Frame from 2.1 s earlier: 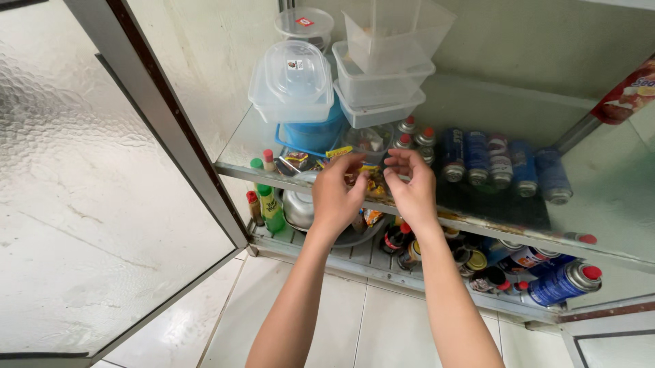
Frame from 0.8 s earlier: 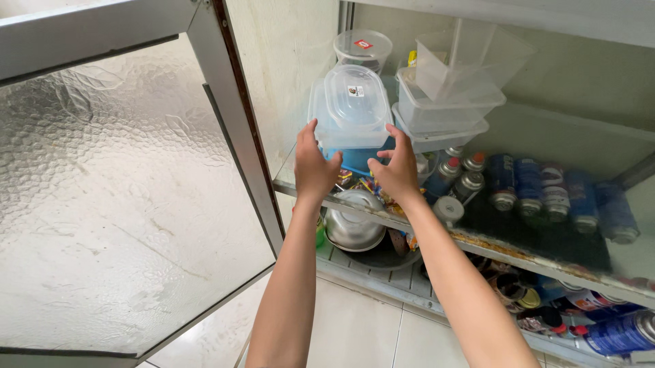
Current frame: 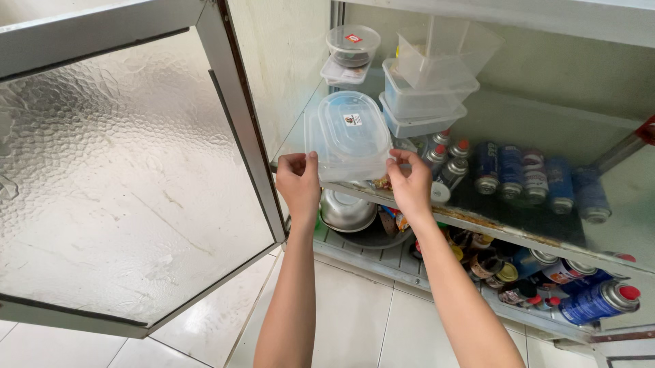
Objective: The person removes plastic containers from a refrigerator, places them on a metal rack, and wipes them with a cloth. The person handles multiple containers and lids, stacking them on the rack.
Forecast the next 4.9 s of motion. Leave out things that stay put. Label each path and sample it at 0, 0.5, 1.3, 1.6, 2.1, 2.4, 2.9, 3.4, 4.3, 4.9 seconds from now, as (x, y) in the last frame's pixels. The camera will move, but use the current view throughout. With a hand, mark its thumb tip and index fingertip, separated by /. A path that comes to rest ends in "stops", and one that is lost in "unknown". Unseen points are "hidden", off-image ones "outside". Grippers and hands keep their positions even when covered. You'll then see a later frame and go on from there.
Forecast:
clear oval lid with sticker: (352, 124) (346, 149) (377, 152) (372, 135) outside hidden hidden hidden hidden outside
clear square plastic container: (347, 145) (343, 171) (334, 166) (324, 155) (103, 36) hidden hidden hidden hidden hidden
left hand: (312, 154)/(305, 158) (319, 172)/(307, 166) (334, 174)/(313, 170) (321, 177)/(302, 168) (173, 161)/(164, 146) outside unknown
right hand: (388, 163)/(390, 155) (373, 190)/(392, 151) (381, 174)/(408, 154) (380, 171)/(405, 150) (309, 138)/(369, 81) unknown

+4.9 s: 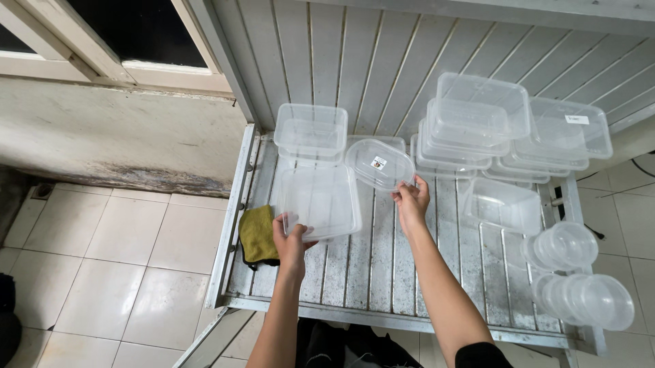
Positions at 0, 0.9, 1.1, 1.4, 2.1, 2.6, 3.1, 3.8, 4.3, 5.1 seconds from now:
clear square plastic container: (320, 202) (290, 204) (277, 207) (268, 203) (289, 190) (294, 190) (289, 183) (289, 183) (289, 183) hidden
clear square plastic tub: (310, 186) (317, 208) (312, 198) (307, 192) (292, 202) (296, 202) (292, 195) (292, 195) (292, 195) hidden
left hand: (303, 227)/(292, 215) (269, 231)/(258, 219) (254, 236)/(243, 225) (240, 232)/(230, 221) (261, 210)/(253, 203) (262, 213)/(239, 203) (285, 265)/(255, 248) outside outside (340, 321)/(339, 314)
right hand: (401, 183)/(411, 176) (331, 215)/(333, 206) (322, 206)/(323, 196) (316, 204)/(320, 193) (315, 202)/(315, 203) (322, 208)/(325, 203) (329, 241)/(338, 227) outside outside (350, 315)/(350, 311)

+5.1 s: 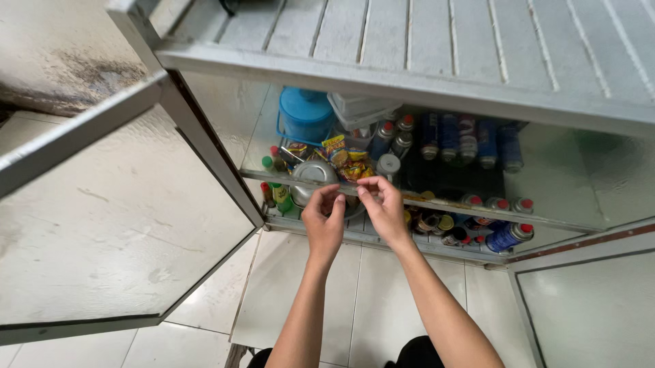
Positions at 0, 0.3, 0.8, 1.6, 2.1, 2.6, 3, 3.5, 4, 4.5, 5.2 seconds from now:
stack of clear rectangular containers: (363, 108) (363, 108) (363, 108) (376, 127) (379, 137) (381, 152) (377, 163) (374, 177) (357, 175) (271, 190) hidden
clear rectangular plastic tub: hidden (388, 88) (388, 88) (383, 104) (390, 108) (397, 122) (392, 135) (388, 149) (371, 151) (292, 144) hidden
clear rectangular lid: hidden (389, 80) (389, 80) (384, 98) (388, 99) (396, 99) (390, 112) (387, 131) (373, 137) (295, 118) hidden
left hand: (341, 196)/(337, 187) (362, 195)/(360, 187) (383, 171)/(378, 161) (374, 151)/(348, 122) (371, 157)/(346, 130) (374, 168)/(347, 138) (370, 179)/(335, 145) (371, 190)/(339, 150) (353, 193)/(323, 150) (254, 241)/(182, 154) unknown
right hand: (360, 189)/(358, 184) (376, 187)/(375, 183) (391, 168)/(398, 154) (391, 141)/(408, 116) (392, 151)/(406, 128) (393, 168)/(412, 133) (386, 180)/(413, 138) (381, 189)/(411, 145) (364, 193)/(394, 146) (282, 237)/(342, 132) unknown

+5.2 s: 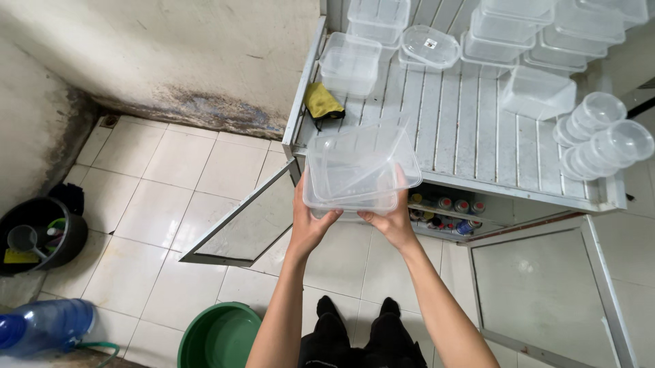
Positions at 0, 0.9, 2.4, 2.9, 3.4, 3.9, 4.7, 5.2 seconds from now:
stack of clear rectangular containers: (351, 191) (434, 101) (422, 60) (414, 60) (406, 56) stops
clear rectangular plastic tub: (362, 167) (449, 74) (431, 40) (422, 39) (413, 34) stops
clear rectangular lid: (368, 155) (457, 61) (439, 29) (429, 28) (420, 21) stops
yellow cloth with black trim: (322, 102) (322, 102) (322, 102) (322, 102) (322, 102) (322, 102) (319, 100) (368, 119)
left hand: (344, 210)/(312, 167) (422, 121)/(394, 88) (405, 89)/(388, 56) (401, 85)/(380, 67) (402, 89)/(389, 74) (377, 82)/(371, 73) (330, 106)/(329, 90) (345, 106)/(335, 97)
right hand: (357, 213)/(393, 166) (443, 127)/(470, 88) (455, 64)/(450, 58) (440, 71)/(438, 64) (439, 70)/(448, 66) (396, 85)/(397, 83) (339, 107)/(335, 100) (395, 117)/(385, 107)

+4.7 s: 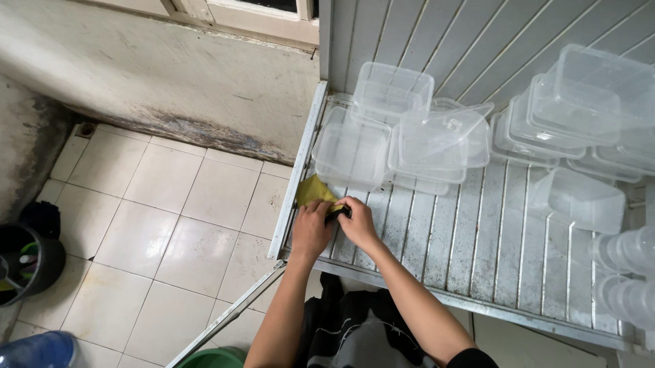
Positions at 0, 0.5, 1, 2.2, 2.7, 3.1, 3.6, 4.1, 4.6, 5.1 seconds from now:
clear rectangular plastic tub: (435, 141) (435, 141) (435, 141) (435, 141) (435, 141) (435, 141) (450, 135) (577, 182) (606, 230) (587, 227)
clear rectangular lid: (450, 131) (450, 131) (450, 131) (450, 131) (450, 131) (450, 131) (456, 123) (532, 176) (520, 216) (488, 212)
yellow cloth with black trim: (318, 194) (376, 220) (426, 239) (399, 223) (398, 225) (391, 224) stops
left hand: (330, 221)/(330, 201) (349, 216)/(338, 199) (418, 240)/(420, 227) (402, 213)/(404, 199) (403, 219)/(403, 209) (393, 136)/(389, 120) (405, 127)/(405, 120) (483, 162)/(481, 156) (485, 207)/(482, 201) (458, 205)/(455, 200)
right hand: (342, 214)/(338, 204) (408, 232)/(398, 219) (461, 248)/(456, 219) (415, 209)/(419, 204) (431, 211)/(436, 205) (485, 148)/(494, 137) (486, 144)/(481, 135) (574, 186)/(567, 174) (551, 227)/(549, 214) (520, 225)/(518, 212)

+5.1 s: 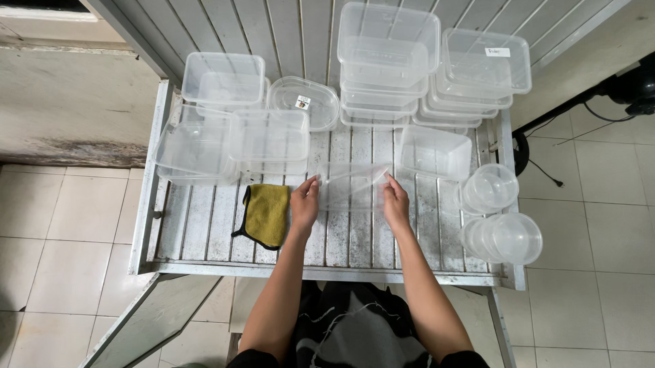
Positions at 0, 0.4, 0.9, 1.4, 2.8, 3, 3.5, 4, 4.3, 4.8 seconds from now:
clear rectangular plastic tub: (351, 187) (316, 199) (316, 199) (316, 199) (316, 199) (316, 199) (316, 199) (316, 199) hidden hidden
clear rectangular lid: (354, 182) (354, 180) (352, 182) (350, 184) (354, 185) (349, 182) (332, 186) (334, 175) (342, 173) (347, 177)
yellow cloth with black trim: (265, 215) (265, 215) (264, 212) (270, 193) (340, 174) (320, 172) (290, 183) (286, 169) (317, 179) (322, 167)
left hand: (315, 183)/(317, 178) (303, 186)/(303, 183) (292, 206)/(282, 201) (271, 206)/(265, 201) (366, 191)/(360, 159) (343, 180)/(337, 154) (286, 167)/(278, 161) (293, 177)/(277, 152) (336, 191)/(333, 169) (348, 185)/(342, 149)
right hand: (387, 189)/(387, 175) (389, 184)/(401, 161) (372, 172)/(370, 168) (378, 173)/(373, 163) (374, 174)/(358, 168) (367, 177)/(351, 173) (373, 166)/(358, 162) (369, 177)/(358, 172) (357, 181)/(351, 171) (364, 186)/(360, 171)

